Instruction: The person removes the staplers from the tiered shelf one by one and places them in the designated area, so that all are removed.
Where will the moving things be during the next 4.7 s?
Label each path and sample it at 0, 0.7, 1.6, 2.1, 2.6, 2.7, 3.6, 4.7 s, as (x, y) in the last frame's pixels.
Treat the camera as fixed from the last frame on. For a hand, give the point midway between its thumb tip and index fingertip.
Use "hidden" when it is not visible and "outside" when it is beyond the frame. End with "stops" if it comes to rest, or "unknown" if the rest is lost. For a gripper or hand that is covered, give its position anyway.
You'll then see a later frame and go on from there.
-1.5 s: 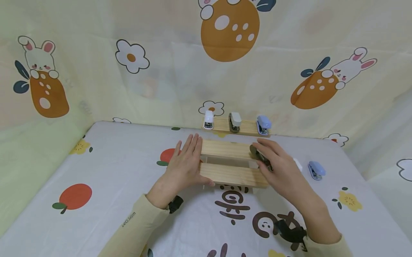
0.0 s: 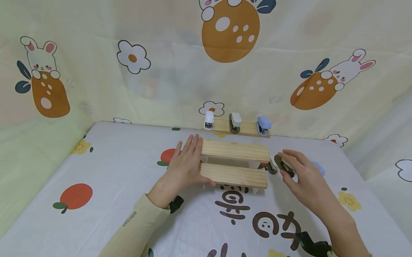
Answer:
grey-green mini stapler: (285, 166) (281, 174) (278, 180) (276, 184) stops
right hand: (284, 162) (280, 170) (276, 178) (275, 182) (277, 183) (276, 183) (284, 156) (271, 128)

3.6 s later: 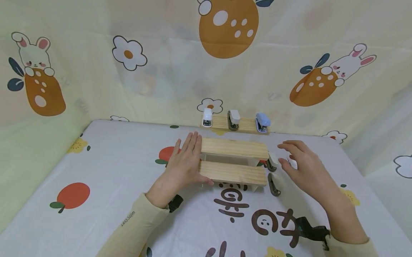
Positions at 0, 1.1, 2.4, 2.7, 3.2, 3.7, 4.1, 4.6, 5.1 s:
blue mini stapler: (263, 123) (263, 123) (261, 123) (261, 124) (262, 125) (270, 128) (277, 133) (285, 141) (292, 149)
right hand: (283, 153) (270, 125) (261, 124) (260, 123) (261, 124) (268, 126) (274, 131) (282, 141) (288, 148)

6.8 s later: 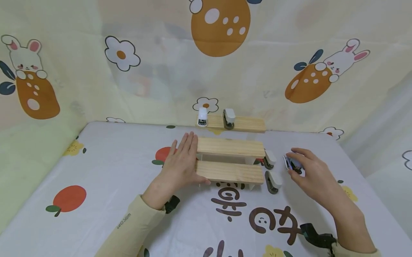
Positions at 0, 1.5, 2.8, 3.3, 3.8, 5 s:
blue mini stapler: (294, 164) (294, 177) (293, 177) (294, 178) (292, 182) (292, 182)
right hand: (291, 163) (292, 177) (291, 177) (291, 172) (287, 152) (252, 123)

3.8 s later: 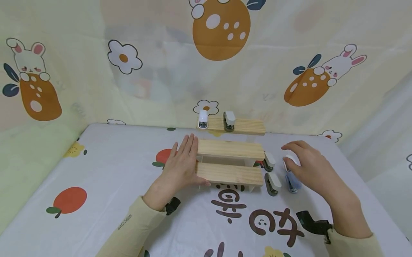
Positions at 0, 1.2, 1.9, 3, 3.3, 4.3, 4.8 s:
grey mini stapler: (229, 121) (229, 121) (229, 121) (228, 121) (229, 122) (241, 126) (256, 133)
right hand: (287, 154) (252, 126) (236, 120) (229, 120) (229, 120) (242, 125) (255, 132)

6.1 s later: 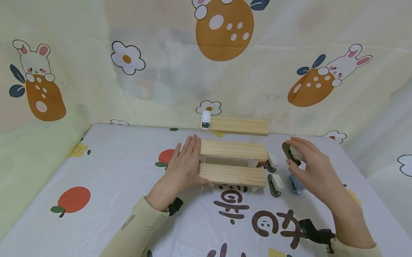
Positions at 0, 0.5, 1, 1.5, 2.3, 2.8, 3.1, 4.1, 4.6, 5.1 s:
grey mini stapler: (292, 153) (306, 158) (318, 162) (326, 168) (323, 178) (321, 182) (321, 182) (321, 186) (321, 187) (320, 189)
right hand: (291, 152) (304, 156) (315, 160) (320, 166) (320, 179) (318, 182) (318, 182) (320, 182) (320, 179) (316, 165)

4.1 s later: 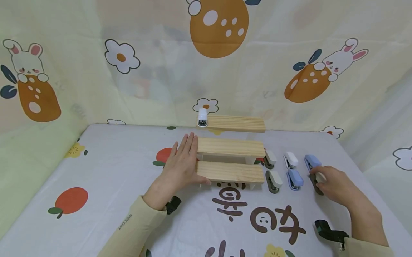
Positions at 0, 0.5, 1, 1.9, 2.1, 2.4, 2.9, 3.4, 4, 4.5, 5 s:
right hand: (318, 177) (317, 175) (313, 161) (281, 140) (274, 137) (265, 133) (248, 128) (232, 125) (214, 118) (201, 119) (202, 118)

